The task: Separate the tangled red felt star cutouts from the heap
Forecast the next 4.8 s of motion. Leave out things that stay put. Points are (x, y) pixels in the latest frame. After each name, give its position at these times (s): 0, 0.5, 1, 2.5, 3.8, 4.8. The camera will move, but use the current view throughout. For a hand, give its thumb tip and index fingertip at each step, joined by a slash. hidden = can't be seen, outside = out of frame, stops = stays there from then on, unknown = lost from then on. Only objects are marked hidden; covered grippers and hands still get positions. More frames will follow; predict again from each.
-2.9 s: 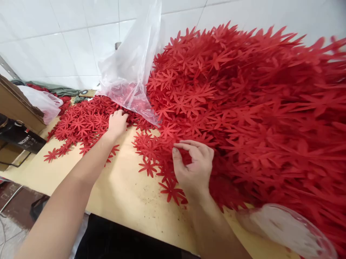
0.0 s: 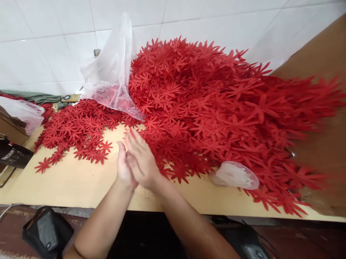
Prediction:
bunch of red felt star cutouts: hidden hidden hidden (152, 155) (154, 152) (142, 154)
right hand: (127, 154)/(122, 132) (119, 163)/(119, 133) (126, 150)/(119, 133) unknown

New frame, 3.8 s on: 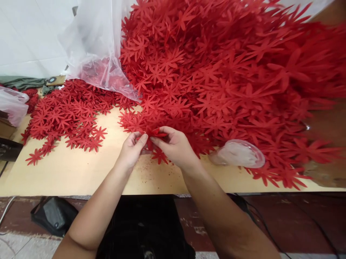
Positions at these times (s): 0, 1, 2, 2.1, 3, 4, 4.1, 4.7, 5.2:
bunch of red felt star cutouts: (150, 136) (136, 139) (135, 139) (136, 139) (136, 138) (139, 137) (138, 139) stops
left hand: (151, 134)/(145, 136) (146, 134)/(139, 139) (146, 133)/(139, 138) (146, 131)/(140, 137) (145, 135)/(140, 143) (144, 136)/(144, 136) (144, 137)/(143, 134) (140, 132)/(140, 146) (144, 136)/(139, 136)
right hand: (149, 138)/(150, 135) (155, 117)/(159, 119) (153, 106)/(159, 105) (148, 115)/(154, 106) (134, 139)/(133, 133) (155, 120)/(157, 113) (153, 122)/(156, 111) (135, 139)/(135, 137) (152, 122)/(156, 128)

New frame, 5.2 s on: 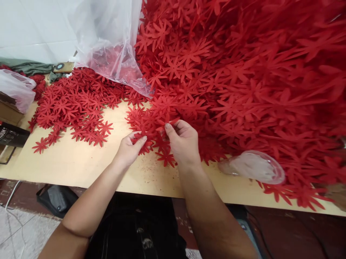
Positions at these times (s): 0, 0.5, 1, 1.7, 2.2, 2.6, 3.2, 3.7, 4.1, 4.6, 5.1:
bunch of red felt star cutouts: (143, 140) (145, 138) (149, 142) (150, 136) (149, 137) (145, 138) (150, 139) (150, 138) (149, 135) (153, 134) (147, 134)
left hand: (152, 136)/(147, 135) (152, 138)/(147, 143) (153, 137)/(149, 147) (152, 134)/(149, 133) (149, 133)/(145, 131) (146, 128)/(145, 131) (155, 135)/(154, 137) (155, 133)/(156, 134) (150, 132)/(149, 137) (157, 133)/(154, 130) (147, 125)/(145, 125)
right hand: (163, 122)/(166, 128) (148, 136)/(146, 129) (155, 131)/(157, 132) (147, 137)/(146, 136) (151, 138)/(156, 144) (159, 127)/(157, 127) (153, 126)/(157, 136) (154, 127)/(157, 128) (148, 134)/(150, 131) (161, 123)/(166, 135) (149, 131)/(149, 131)

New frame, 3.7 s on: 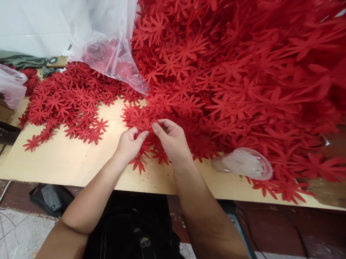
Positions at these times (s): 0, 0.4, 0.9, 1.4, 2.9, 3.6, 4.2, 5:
bunch of red felt star cutouts: (145, 135) (144, 132) (148, 131) (142, 132) (138, 131) (138, 131) (139, 127) (136, 127)
left hand: (150, 131)/(151, 131) (145, 130)/(144, 134) (152, 131)/(150, 127) (142, 122)/(140, 122) (138, 121)/(134, 122) (136, 118)/(136, 120) (137, 124)/(133, 116) (134, 120)/(129, 125)
right hand: (149, 125)/(152, 126) (143, 132)/(145, 129) (156, 120)/(161, 132) (144, 129)/(145, 129) (158, 116)/(156, 123) (150, 117)/(153, 118) (145, 124)/(153, 132) (164, 110)/(177, 95)

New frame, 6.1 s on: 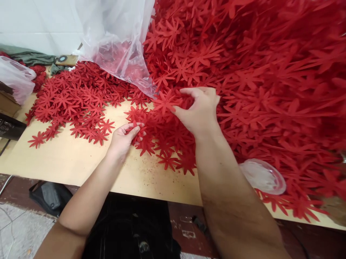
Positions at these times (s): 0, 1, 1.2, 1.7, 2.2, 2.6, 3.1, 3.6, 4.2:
bunch of red felt star cutouts: (145, 134) (143, 132) (144, 133) (144, 133) (146, 135) (147, 137) (151, 122) hidden hidden
red felt star cutout: hidden (158, 112) (172, 104) (173, 101) (174, 102) hidden hidden hidden hidden
left hand: (144, 126)/(143, 126) (148, 128)/(143, 132) (147, 129)/(143, 132) (142, 128)/(144, 129) (154, 129)/(145, 137) (153, 134)/(149, 132) (159, 121)/(154, 137) (118, 124)/(118, 118) (121, 129)/(121, 120)
right hand: (167, 103)/(178, 95) (152, 114)/(157, 119) (166, 105)/(169, 112) (172, 102)/(175, 101) (140, 137)/(140, 133) (166, 117)/(164, 118) (158, 126)/(155, 122) unknown

